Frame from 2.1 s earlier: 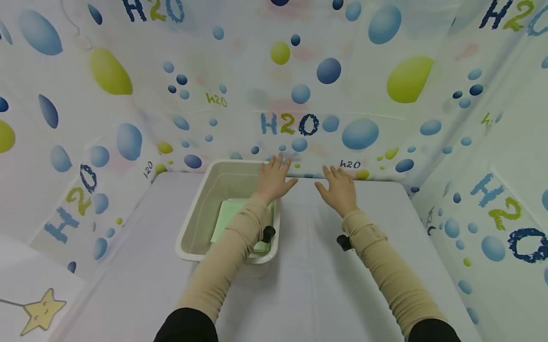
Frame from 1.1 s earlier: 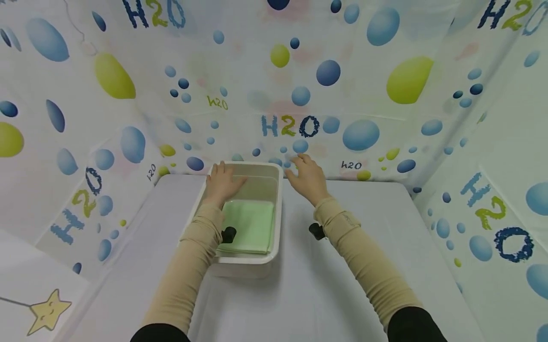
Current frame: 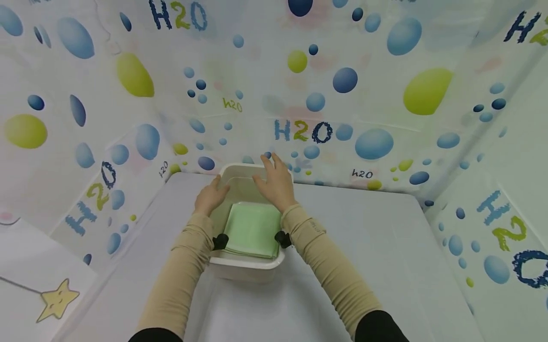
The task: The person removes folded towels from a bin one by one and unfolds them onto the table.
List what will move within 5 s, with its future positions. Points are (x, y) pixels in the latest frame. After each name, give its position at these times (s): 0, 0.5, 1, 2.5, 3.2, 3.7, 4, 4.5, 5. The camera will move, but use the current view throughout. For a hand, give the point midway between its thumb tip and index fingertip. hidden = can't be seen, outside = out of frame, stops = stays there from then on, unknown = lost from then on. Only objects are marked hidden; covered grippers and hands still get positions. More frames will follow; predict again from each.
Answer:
light green towel: (253, 230) (253, 230) (253, 230) (253, 230) (253, 230) (253, 230) (247, 234) stops
right hand: (252, 165) (237, 169) (232, 179) (232, 204) (234, 207) unknown

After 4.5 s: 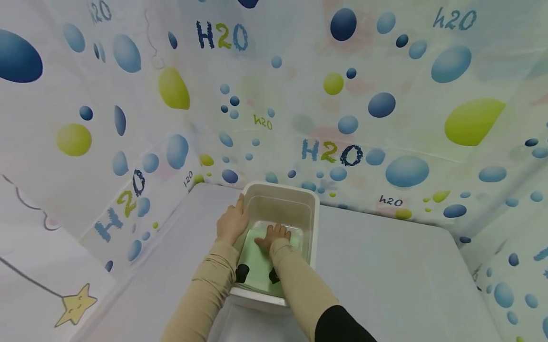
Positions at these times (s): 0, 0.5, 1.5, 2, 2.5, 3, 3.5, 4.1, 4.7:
light green towel: (269, 257) (271, 254) (271, 245) (272, 232) (278, 221) (283, 208) (287, 195) (289, 187) (293, 185)
left hand: (238, 199) (238, 199) (238, 198) (237, 197) (239, 196) (243, 187) (250, 190) (260, 197) (260, 196)
right hand: (256, 233) (252, 229) (253, 222) (257, 211) (266, 199) (272, 184) (278, 166) (278, 153) (296, 149)

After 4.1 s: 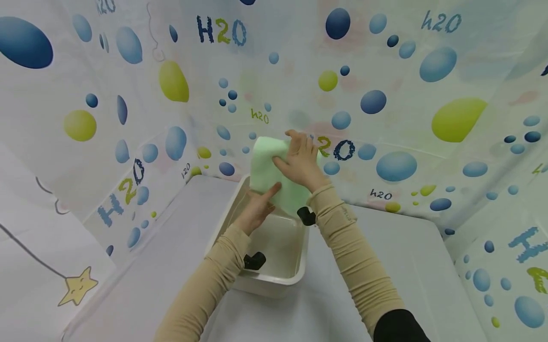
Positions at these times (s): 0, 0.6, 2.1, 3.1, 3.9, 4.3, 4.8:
light green towel: (283, 177) (288, 174) (321, 186) (344, 205) (361, 214) (367, 219) (369, 231)
left hand: (257, 188) (257, 186) (287, 178) (319, 192) (334, 201) (338, 206) (343, 219)
right hand: (274, 145) (291, 142) (340, 165) (363, 197) (377, 212) (380, 214) (378, 224)

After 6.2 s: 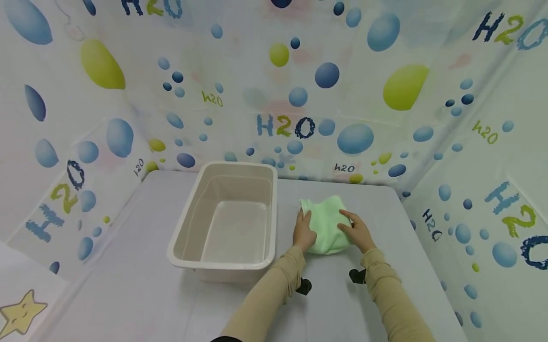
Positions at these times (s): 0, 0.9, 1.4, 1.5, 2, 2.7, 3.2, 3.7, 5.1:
left hand: (303, 223) (294, 226) (293, 226) (293, 226) (293, 225) (286, 224) (287, 234) (287, 234) (290, 238)
right hand: (332, 217) (332, 226) (331, 227) (331, 227) (332, 225) (305, 212) (285, 220) (287, 225) (296, 226)

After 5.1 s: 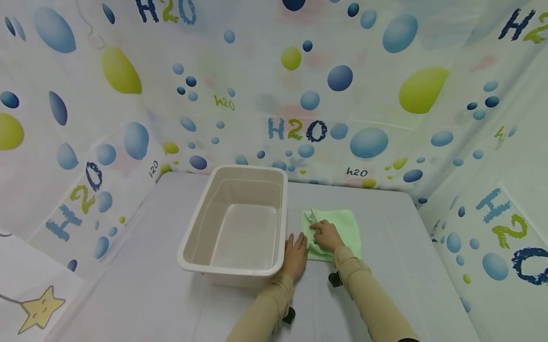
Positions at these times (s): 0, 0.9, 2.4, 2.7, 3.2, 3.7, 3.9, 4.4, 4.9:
light green towel: (331, 235) (331, 234) (348, 236) (352, 236) (356, 239) stops
right hand: (306, 231) (316, 223) (382, 217) (391, 224) (398, 236) (399, 242) (396, 244) (381, 248) (362, 245)

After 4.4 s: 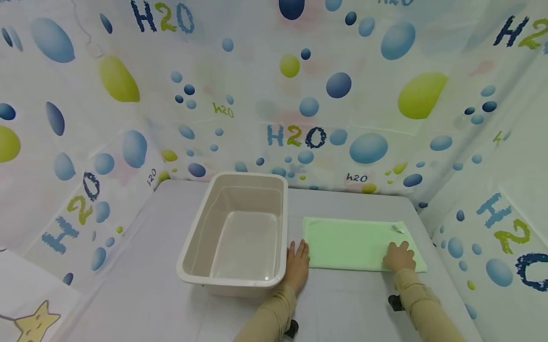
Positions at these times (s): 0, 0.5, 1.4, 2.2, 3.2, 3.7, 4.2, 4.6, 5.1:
light green towel: (360, 244) (360, 244) (351, 246) (350, 245) (344, 244) (338, 242) (333, 245) stops
left hand: (301, 251) (306, 252) (307, 271) (302, 245) (301, 250) (300, 262) (302, 278) (310, 294) (312, 287)
right hand: (383, 254) (364, 251) (351, 241) (361, 251) (357, 245) (350, 238) (347, 235) (343, 233) (342, 231)

